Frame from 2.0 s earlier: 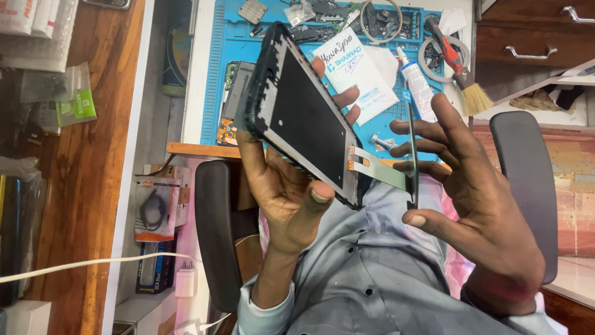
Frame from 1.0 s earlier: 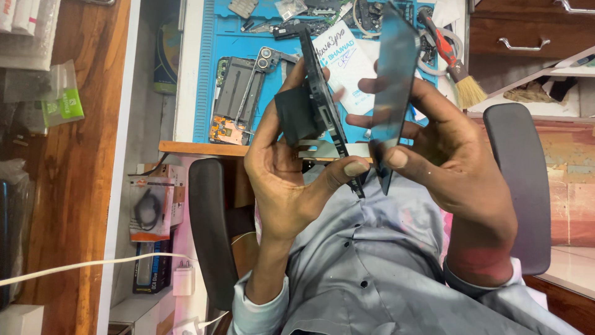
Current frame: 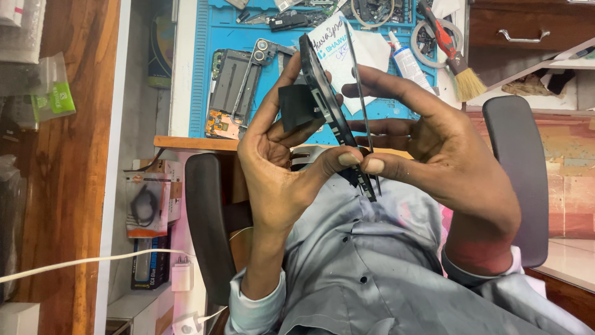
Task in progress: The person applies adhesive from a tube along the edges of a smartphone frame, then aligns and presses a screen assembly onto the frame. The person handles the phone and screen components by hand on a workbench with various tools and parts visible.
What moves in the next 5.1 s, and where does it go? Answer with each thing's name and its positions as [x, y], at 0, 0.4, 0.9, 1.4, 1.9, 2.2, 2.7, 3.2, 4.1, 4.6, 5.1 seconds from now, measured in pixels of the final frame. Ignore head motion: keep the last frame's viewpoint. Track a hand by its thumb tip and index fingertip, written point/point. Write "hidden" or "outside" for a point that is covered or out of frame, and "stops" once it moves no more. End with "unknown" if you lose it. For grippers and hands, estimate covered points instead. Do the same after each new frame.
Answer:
smartphone frame with circuit boards: [333, 114] [332, 114] [335, 115] [339, 116] [342, 115] [347, 114] [347, 118] [346, 118] [328, 122] [322, 122] [319, 124]
black screen assembly with flex cable: [363, 107] [371, 101] [362, 112] [360, 113] [359, 112] [360, 113] [366, 117] [360, 117] [338, 119] stops
left hand: [362, 157]/[298, 67] [360, 154]/[301, 71] [362, 154]/[304, 71] [366, 156]/[307, 73] [371, 160]/[312, 71] [373, 160]/[315, 70] [373, 159]/[317, 70] [374, 153]/[320, 73] [351, 156]/[319, 95] [343, 156]/[315, 96] [340, 157]/[318, 92]
right hand: [369, 167]/[365, 74] [375, 164]/[371, 71] [368, 172]/[365, 78] [369, 173]/[362, 83] [373, 176]/[364, 83] [373, 173]/[363, 87] [377, 178]/[360, 92] [375, 172]/[357, 90] [357, 169]/[335, 94] [352, 168]/[333, 90] [351, 165]/[332, 92]

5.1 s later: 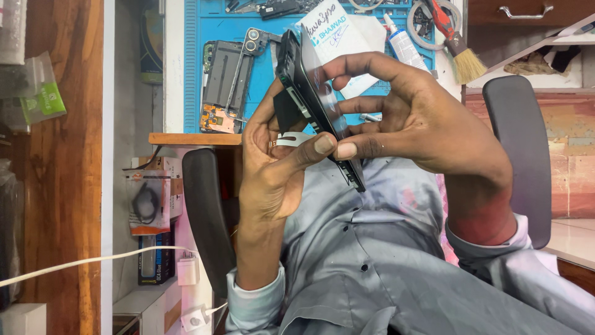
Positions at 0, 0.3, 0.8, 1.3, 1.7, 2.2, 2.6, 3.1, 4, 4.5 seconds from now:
smartphone frame with circuit boards: [311, 112] [311, 112] [308, 115] [304, 116] [309, 123] [307, 127] [317, 121] [323, 129] [367, 116] [365, 119]
black screen assembly with flex cable: [327, 105] [327, 105] [325, 107] [322, 105] [327, 113] [324, 117] [319, 119] [329, 126] [366, 122] [364, 126]
left hand: [333, 144]/[309, 78] [333, 148]/[311, 77] [334, 157]/[307, 70] [335, 161]/[306, 70] [336, 169]/[306, 64] [336, 177]/[309, 65] [290, 178]/[268, 84] [308, 134]/[305, 110] [285, 140]/[284, 132] [283, 143]/[274, 116]
right hand: [345, 153]/[323, 78] [344, 155]/[324, 78] [346, 158]/[328, 79] [340, 163]/[328, 75] [339, 173]/[333, 80] [335, 175]/[330, 82] [325, 172]/[331, 80] [325, 165]/[353, 88] [442, 108]/[440, 62] [442, 104]/[432, 101]

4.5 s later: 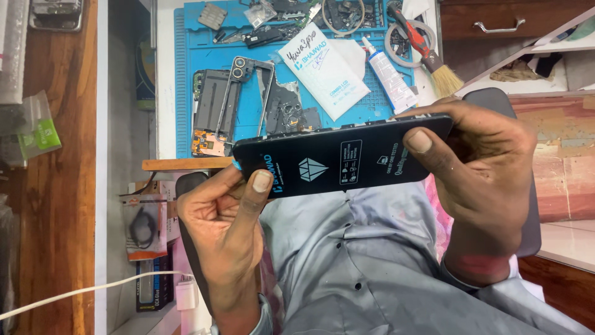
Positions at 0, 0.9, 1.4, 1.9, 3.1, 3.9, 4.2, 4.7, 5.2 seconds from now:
smartphone frame with circuit boards: [342, 151] [352, 146] [343, 149] [346, 172] [282, 168] [276, 167] [273, 164] [277, 166] [263, 137]
black screen assembly with flex cable: [342, 157] [352, 156] [342, 155] [343, 180] hidden hidden hidden hidden hidden
left hand: [266, 177]/[256, 151] [309, 179]/[288, 178] [296, 163]/[275, 157] [296, 171]/[231, 104] [212, 162]/[291, 122] [214, 156]/[281, 115] [221, 163]/[255, 118] [221, 158]/[273, 112] [211, 131]/[248, 92]
right hand: [413, 135]/[405, 131] [374, 145]/[400, 123] [377, 167]/[378, 136] [366, 188]/[385, 168] [347, 230]/[354, 196] [349, 205]/[340, 195] [359, 196]/[338, 192] [340, 205]/[343, 191] [364, 100]/[362, 86]

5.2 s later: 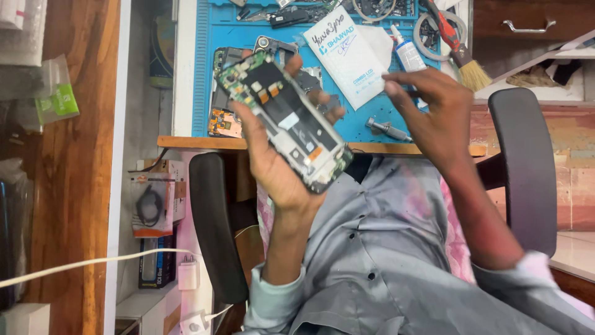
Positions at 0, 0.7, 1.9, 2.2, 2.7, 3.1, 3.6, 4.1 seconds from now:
smartphone frame with circuit boards: [285, 121] [347, 73] [346, 46] [349, 43] [351, 48] stops
left hand: [236, 110]/[276, 73] [322, 34]/[337, 20] outside [374, 11]/outside [372, 43]/[352, 2] [364, 57]/[357, 41] [363, 58]/[362, 53] [362, 73]/[362, 64]
right hand: [388, 92]/[387, 77] [356, 63]/[365, 33] [404, 25]/[395, 26] [389, 58]/[387, 33] [381, 64]/[378, 43] [387, 65]/[379, 56] [371, 82]/[378, 75] [368, 92]/[374, 82]

